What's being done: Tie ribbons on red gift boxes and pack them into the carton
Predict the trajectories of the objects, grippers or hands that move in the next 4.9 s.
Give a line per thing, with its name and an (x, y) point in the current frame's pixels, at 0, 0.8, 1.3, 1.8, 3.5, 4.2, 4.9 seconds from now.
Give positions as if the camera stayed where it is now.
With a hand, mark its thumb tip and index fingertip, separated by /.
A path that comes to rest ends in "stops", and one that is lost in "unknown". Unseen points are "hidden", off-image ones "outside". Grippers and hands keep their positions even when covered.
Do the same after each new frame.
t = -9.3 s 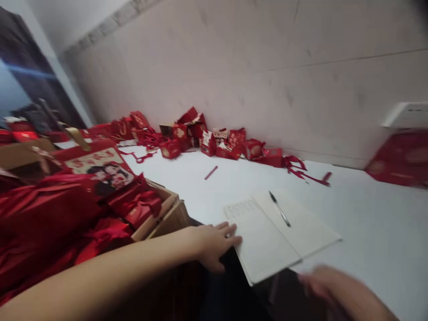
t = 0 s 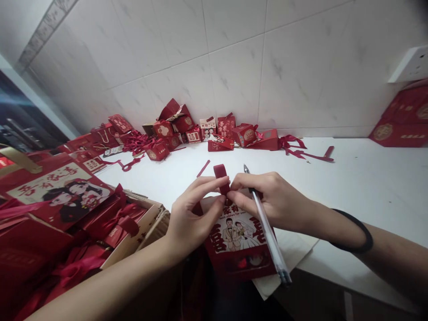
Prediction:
red triangular gift box with wedding couple print and loop handle: (237, 239) (244, 239) (244, 241) (246, 241) (224, 217) (235, 243) (240, 243)
left hand: (221, 198)/(231, 179) (224, 208)/(232, 175) (225, 207)/(234, 175) (225, 207)/(234, 176) (228, 216)/(229, 183) (221, 211)/(233, 179) (220, 205)/(231, 178)

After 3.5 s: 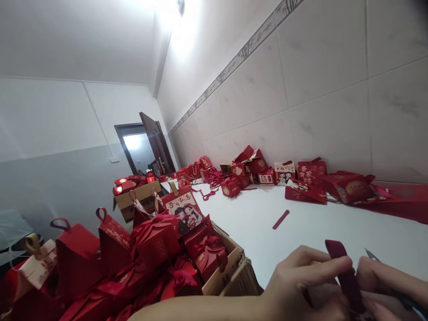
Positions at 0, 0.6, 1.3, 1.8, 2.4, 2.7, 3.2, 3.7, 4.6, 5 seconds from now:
red triangular gift box with wedding couple print and loop handle: (348, 308) outside outside outside outside outside outside (357, 256) (411, 303) (427, 320)
left hand: (352, 310)/(352, 260) (338, 293)/(359, 257) (334, 284)/(353, 254) (336, 286)/(354, 257) (339, 286)/(361, 259) (336, 284)/(360, 258) (342, 286)/(315, 223) (342, 277)/(317, 232) (370, 307)/(349, 255) (378, 317)/(362, 267)

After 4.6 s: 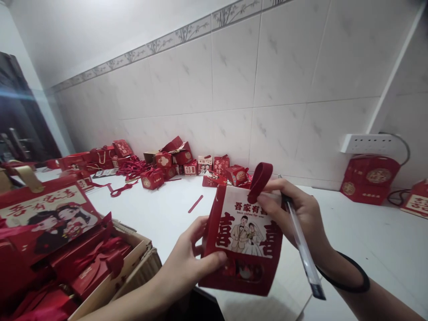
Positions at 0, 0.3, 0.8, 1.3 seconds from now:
red triangular gift box with wedding couple print and loop handle: (242, 239) (246, 246) (250, 219) (234, 210)
clear pen with black grip: (301, 243) (313, 243) (323, 209) (308, 202)
left hand: (226, 252)/(224, 221) (228, 256)/(228, 226) (228, 261)/(218, 212) (220, 248)/(203, 203)
right hand: (258, 196)/(258, 195) (258, 197)/(258, 198) (275, 176)/(276, 177) (271, 175)/(271, 175)

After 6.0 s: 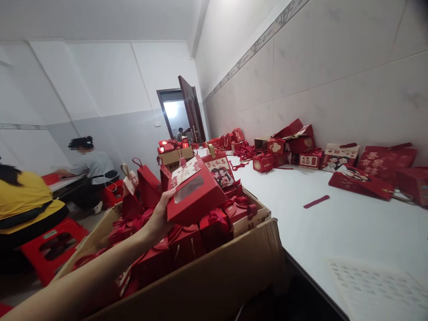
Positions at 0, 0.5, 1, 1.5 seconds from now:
red triangular gift box with wedding couple print and loop handle: (194, 189) (215, 232) (227, 235) (227, 235)
left hand: (177, 189)/(187, 190) (194, 251)/(198, 238) outside outside

